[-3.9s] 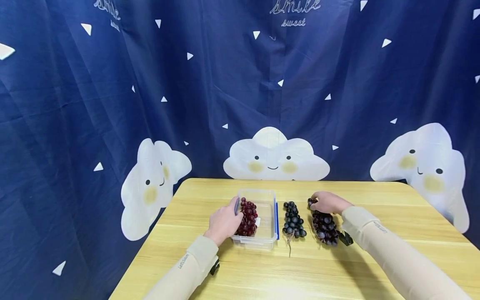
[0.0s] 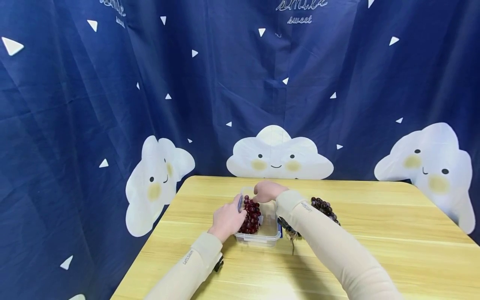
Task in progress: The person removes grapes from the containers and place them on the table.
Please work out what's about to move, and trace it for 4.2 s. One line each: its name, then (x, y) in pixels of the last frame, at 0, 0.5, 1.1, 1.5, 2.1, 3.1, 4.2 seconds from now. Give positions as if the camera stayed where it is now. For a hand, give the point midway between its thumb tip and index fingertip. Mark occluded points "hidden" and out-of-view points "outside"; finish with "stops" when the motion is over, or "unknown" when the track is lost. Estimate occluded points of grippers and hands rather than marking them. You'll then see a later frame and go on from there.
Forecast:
right hand: (252, 198) (252, 203) (248, 205) (245, 206) (244, 208) (245, 208) (255, 204)

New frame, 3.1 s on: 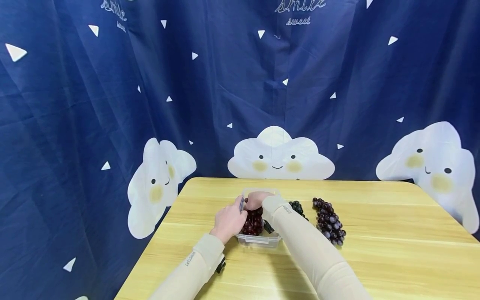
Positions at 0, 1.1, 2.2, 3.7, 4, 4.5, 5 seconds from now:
bunch of red grapes: (253, 219) (257, 218) (271, 201) (322, 199) (330, 201) (345, 205) (358, 211)
right hand: (246, 209) (256, 205) (268, 182) (320, 178) (329, 180) (345, 183) (356, 188)

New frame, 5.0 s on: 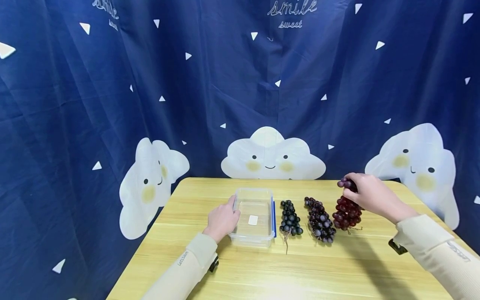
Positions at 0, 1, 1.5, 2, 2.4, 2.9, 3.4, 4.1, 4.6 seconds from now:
bunch of red grapes: (347, 209) (359, 219) (364, 220) (364, 223) (360, 221) (351, 218) (348, 218) stops
right hand: (345, 187) (354, 198) (359, 199) (359, 200) (351, 198) (343, 196) (337, 195) (330, 199) (329, 199)

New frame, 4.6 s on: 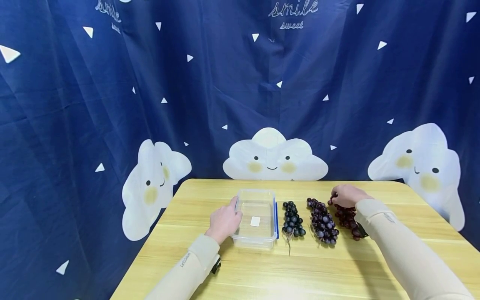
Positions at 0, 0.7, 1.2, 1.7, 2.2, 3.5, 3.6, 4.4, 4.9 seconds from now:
right hand: (332, 200) (335, 202) (335, 196) (335, 203) (337, 210) (331, 199) (331, 199) (336, 206) (331, 202)

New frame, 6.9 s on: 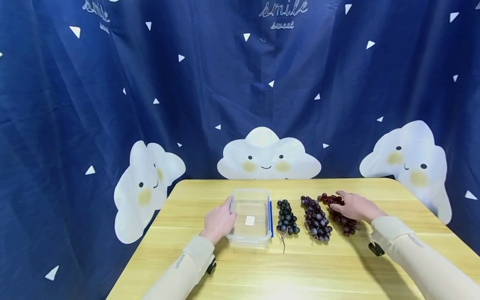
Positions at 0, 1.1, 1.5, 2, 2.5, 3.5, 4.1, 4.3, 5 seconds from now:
right hand: (333, 198) (334, 205) (336, 204) (335, 205) (336, 205) (308, 199) (279, 205) (274, 204) (264, 209)

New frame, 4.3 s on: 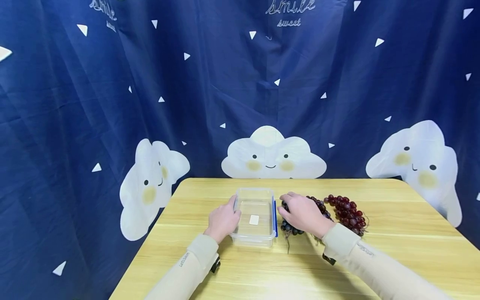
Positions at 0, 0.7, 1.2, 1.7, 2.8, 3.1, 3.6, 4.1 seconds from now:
clear plastic container with blue clips: (253, 216) (253, 216) (254, 216) (253, 215) (241, 204) (238, 201) (233, 196) (232, 195)
left hand: (235, 202) (235, 202) (235, 202) (234, 202) (224, 192) (221, 189) (219, 185) (218, 184)
right hand: (278, 204) (268, 209) (268, 209) (268, 205) (255, 195) (251, 192) (249, 188) (247, 188)

